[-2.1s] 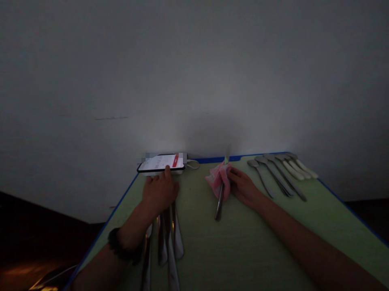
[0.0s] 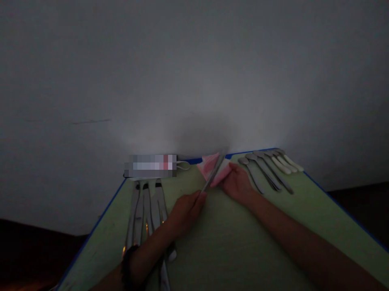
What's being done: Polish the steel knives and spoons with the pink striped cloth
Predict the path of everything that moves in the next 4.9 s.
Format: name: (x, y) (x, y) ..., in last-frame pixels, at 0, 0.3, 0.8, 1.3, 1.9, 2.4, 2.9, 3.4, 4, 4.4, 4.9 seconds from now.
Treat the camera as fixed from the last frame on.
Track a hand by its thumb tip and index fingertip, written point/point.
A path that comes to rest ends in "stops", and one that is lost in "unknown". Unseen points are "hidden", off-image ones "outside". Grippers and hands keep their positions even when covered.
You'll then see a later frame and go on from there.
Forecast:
steel table knife: (211, 178) (211, 176) (214, 176) (211, 174) (214, 183) (214, 187) (213, 185) (213, 179) (210, 177) (209, 179) (213, 175)
left hand: (205, 194)/(201, 209) (205, 194)/(203, 207) (204, 194)/(203, 206) (205, 193)/(201, 209) (205, 201)/(197, 214) (209, 210)/(200, 221) (210, 210)/(200, 220) (210, 197)/(206, 207) (206, 190)/(201, 206) (206, 193)/(202, 206) (207, 203)/(210, 205)
right hand: (229, 164)/(219, 162) (232, 162)/(221, 160) (233, 165)/(229, 160) (218, 174)/(215, 170) (224, 164)/(221, 164) (221, 165)/(216, 167) (219, 168)/(214, 171) (219, 166)/(215, 169) (215, 164)/(210, 168) (216, 164)/(210, 168) (220, 160)/(213, 164)

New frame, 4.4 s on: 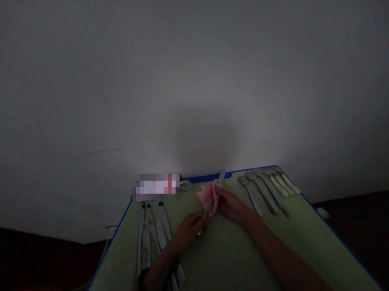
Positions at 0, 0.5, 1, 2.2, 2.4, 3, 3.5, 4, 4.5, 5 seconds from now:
steel table knife: (211, 203) (214, 200) (215, 201) (214, 197) (214, 196) (218, 198) (215, 194) (215, 197) (215, 193) (211, 188)
pink striped cloth: (209, 196) (213, 195) (213, 195) (209, 198) (209, 197) (221, 187) (207, 197) (213, 190) (214, 184) (218, 177)
left hand: (208, 219)/(204, 231) (208, 231)/(212, 230) (212, 237)/(215, 230) (213, 223)/(208, 234) (213, 220)/(208, 233) (207, 217)/(211, 229) (209, 214)/(205, 235) (210, 214)/(206, 233) (206, 211)/(204, 230) (204, 207)/(204, 224)
right hand: (217, 188)/(212, 191) (221, 183)/(214, 187) (221, 183)/(214, 188) (215, 191)/(209, 192) (215, 191)/(209, 192) (228, 179)/(225, 179) (214, 196)/(209, 196) (224, 181)/(216, 181) (225, 182)/(220, 180) (230, 181)/(227, 181)

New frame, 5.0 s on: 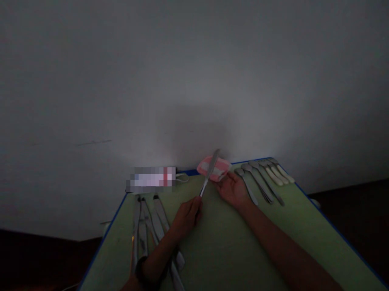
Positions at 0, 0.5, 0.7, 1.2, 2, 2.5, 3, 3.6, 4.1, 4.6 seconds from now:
steel table knife: (207, 179) (210, 183) (210, 186) (213, 189) (211, 201) (207, 201) (207, 202) (214, 206) (207, 208) (204, 199)
pink striped cloth: (214, 168) (205, 185) (208, 184) (214, 178) (218, 175) (209, 184) (210, 182) (220, 175) (207, 188) (211, 181)
left hand: (201, 198)/(200, 214) (208, 207)/(202, 222) (207, 207)/(202, 221) (208, 210)/(201, 225) (206, 220)/(202, 240) (209, 218)/(201, 236) (210, 213)/(201, 235) (208, 230)/(201, 236) (209, 225)/(200, 235) (200, 213)/(196, 223)
right hand: (226, 172)/(224, 172) (210, 186)/(208, 185) (211, 184)/(209, 183) (217, 174)/(215, 173) (223, 169)/(218, 174) (215, 177)/(211, 187) (215, 177)/(211, 186) (224, 168)/(221, 169) (210, 188)/(210, 194) (216, 176)/(213, 181)

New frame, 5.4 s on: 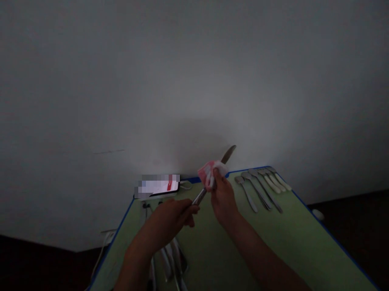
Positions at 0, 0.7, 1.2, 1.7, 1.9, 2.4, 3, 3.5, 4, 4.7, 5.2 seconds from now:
steel table knife: (207, 186) (200, 193) (209, 206) (214, 194) (212, 188) (207, 186) (213, 194) (216, 192) (210, 184) (215, 190) (208, 188)
pink striped cloth: (212, 174) (196, 189) (229, 169) (232, 165) (221, 170) (203, 181) (233, 166) (228, 169) (203, 180) (220, 172) (203, 182)
left hand: (197, 208)/(195, 219) (195, 214)/(190, 223) (191, 241)/(180, 262) (202, 219)/(198, 230) (200, 208)/(199, 219) (203, 206)/(203, 211) (200, 220)/(185, 236) (207, 212)/(195, 227) (207, 205)/(204, 210) (208, 214)/(206, 216) (203, 209)/(202, 211)
right hand: (217, 169)/(211, 177) (204, 183)/(195, 191) (238, 159)/(235, 162) (238, 160)/(230, 162) (228, 165)/(221, 172) (208, 175)/(203, 180) (242, 157)/(238, 158) (239, 160)/(229, 167) (210, 173)/(203, 185) (230, 165)/(221, 167) (213, 175)/(202, 183)

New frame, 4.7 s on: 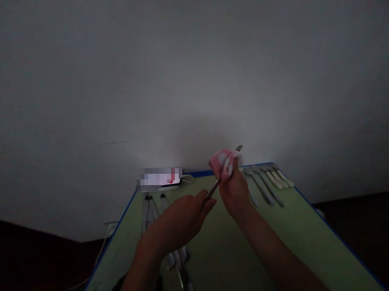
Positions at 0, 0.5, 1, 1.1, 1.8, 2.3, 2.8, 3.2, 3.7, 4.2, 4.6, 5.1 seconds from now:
steel table knife: (219, 181) (212, 179) (218, 185) (216, 187) (210, 183) (215, 182) (216, 176) (218, 183) (216, 184) (218, 180) (223, 184) (216, 179)
pink striped cloth: (224, 163) (207, 173) (233, 161) (227, 164) (214, 171) (229, 166) (215, 171) (235, 165) (225, 169) (217, 172) (237, 164) (213, 176)
left hand: (212, 203)/(209, 207) (206, 199)/(205, 202) (209, 209)/(202, 221) (211, 207)/(204, 219) (200, 199)/(200, 208) (203, 195)/(204, 204) (208, 199)/(209, 198) (206, 201)/(206, 208) (206, 203)/(202, 211) (212, 199)/(209, 205) (211, 204)/(208, 212) (207, 199)/(208, 203)
right hand: (235, 157)/(225, 159) (217, 166)/(206, 174) (244, 152)/(233, 152) (239, 157)/(227, 158) (219, 163)/(214, 169) (241, 157)/(233, 157) (223, 162)/(216, 165) (246, 154)/(239, 155) (235, 159)/(224, 160) (227, 162)/(216, 164) (246, 152)/(237, 156) (221, 167)/(212, 168)

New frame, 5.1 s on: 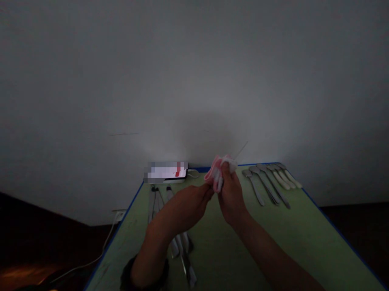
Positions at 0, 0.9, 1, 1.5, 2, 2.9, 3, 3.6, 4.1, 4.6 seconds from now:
steel table knife: (221, 175) (212, 175) (211, 175) (218, 172) (217, 168) (225, 171) (222, 170) (224, 171) (216, 185) (221, 186)
pink striped cloth: (219, 171) (211, 169) (210, 170) (225, 160) (214, 166) (226, 162) (218, 166) (210, 176) (210, 192) (215, 196)
left hand: (211, 194)/(213, 199) (204, 190)/(203, 202) (204, 190)/(203, 202) (206, 184)/(201, 195) (209, 183)/(210, 188) (205, 201)/(204, 198) (205, 198)/(205, 196) (204, 192)/(204, 190) (214, 211)/(208, 214) (216, 213)/(212, 213)
right hand: (227, 163)/(218, 164) (217, 165)/(212, 170) (215, 166)/(210, 171) (231, 155)/(224, 160) (220, 163)/(214, 170) (233, 158)/(227, 165) (228, 160)/(221, 169) (213, 172)/(211, 172) (214, 190)/(209, 189) (219, 192)/(214, 195)

